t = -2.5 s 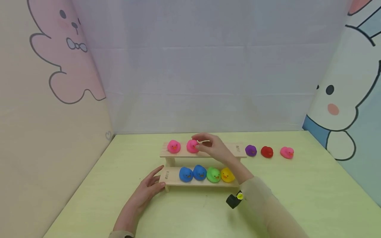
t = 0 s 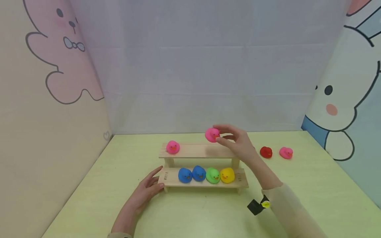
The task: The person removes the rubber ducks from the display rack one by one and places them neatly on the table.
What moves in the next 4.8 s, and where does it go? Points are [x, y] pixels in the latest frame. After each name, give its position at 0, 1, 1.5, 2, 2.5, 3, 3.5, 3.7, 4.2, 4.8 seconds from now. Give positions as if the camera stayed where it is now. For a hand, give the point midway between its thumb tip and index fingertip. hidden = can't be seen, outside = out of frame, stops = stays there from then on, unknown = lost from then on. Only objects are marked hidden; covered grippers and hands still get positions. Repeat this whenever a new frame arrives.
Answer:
pink rubber duck: [212, 135] [257, 135] [256, 148] [253, 160] [253, 166] [253, 168] stops
right hand: [214, 133] [260, 134] [258, 147] [255, 159] [255, 164] [254, 168] stops

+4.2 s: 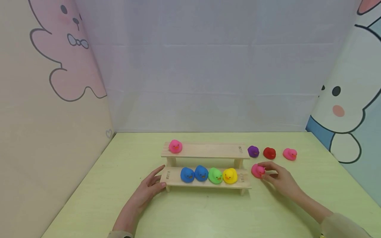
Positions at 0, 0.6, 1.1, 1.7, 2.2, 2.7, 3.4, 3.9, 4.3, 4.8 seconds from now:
right hand: [259, 170] [259, 171] [259, 168] [255, 152] [231, 141] [195, 138] [173, 138] [173, 145] stops

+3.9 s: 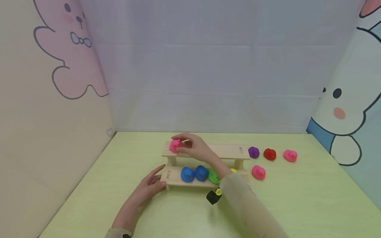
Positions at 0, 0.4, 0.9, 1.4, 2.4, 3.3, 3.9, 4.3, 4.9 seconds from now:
pink rubber duck: [176, 146] [175, 146] [175, 146] [175, 146] [202, 140] [242, 144] [267, 148] [274, 156] [276, 163]
right hand: [174, 144] [174, 145] [174, 144] [174, 143] [202, 139] [243, 143] [268, 148] [275, 156] [276, 164]

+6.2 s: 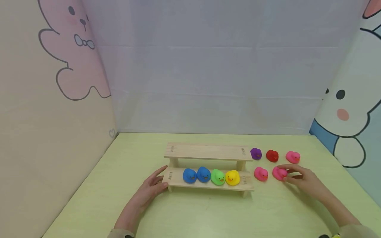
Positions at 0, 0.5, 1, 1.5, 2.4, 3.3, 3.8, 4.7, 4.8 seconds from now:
right hand: [280, 173] [280, 172] [280, 165] [269, 158] [243, 161] [230, 173] [228, 177] [229, 180] [229, 180]

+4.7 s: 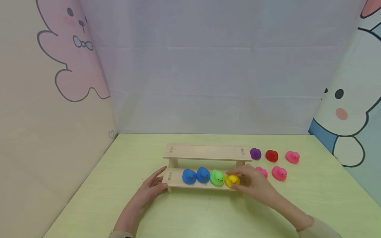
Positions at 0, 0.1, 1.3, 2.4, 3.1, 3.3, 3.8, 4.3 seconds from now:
yellow rubber duck: [232, 180] [232, 180] [235, 178] [243, 175] [253, 169] [257, 167] [268, 161] [281, 159]
right hand: [228, 180] [229, 180] [235, 179] [243, 174] [256, 169] [260, 168] [271, 163] [284, 161]

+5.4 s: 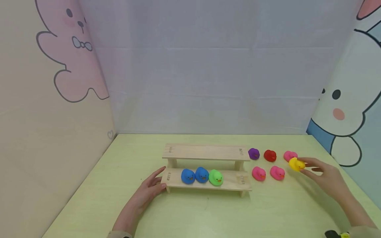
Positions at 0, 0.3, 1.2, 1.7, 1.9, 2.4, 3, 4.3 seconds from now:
yellow rubber duck: [296, 165] [298, 168] [299, 173] [299, 174] [299, 174] [299, 174] [296, 171] [296, 171]
right hand: [298, 165] [300, 168] [300, 173] [300, 174] unknown

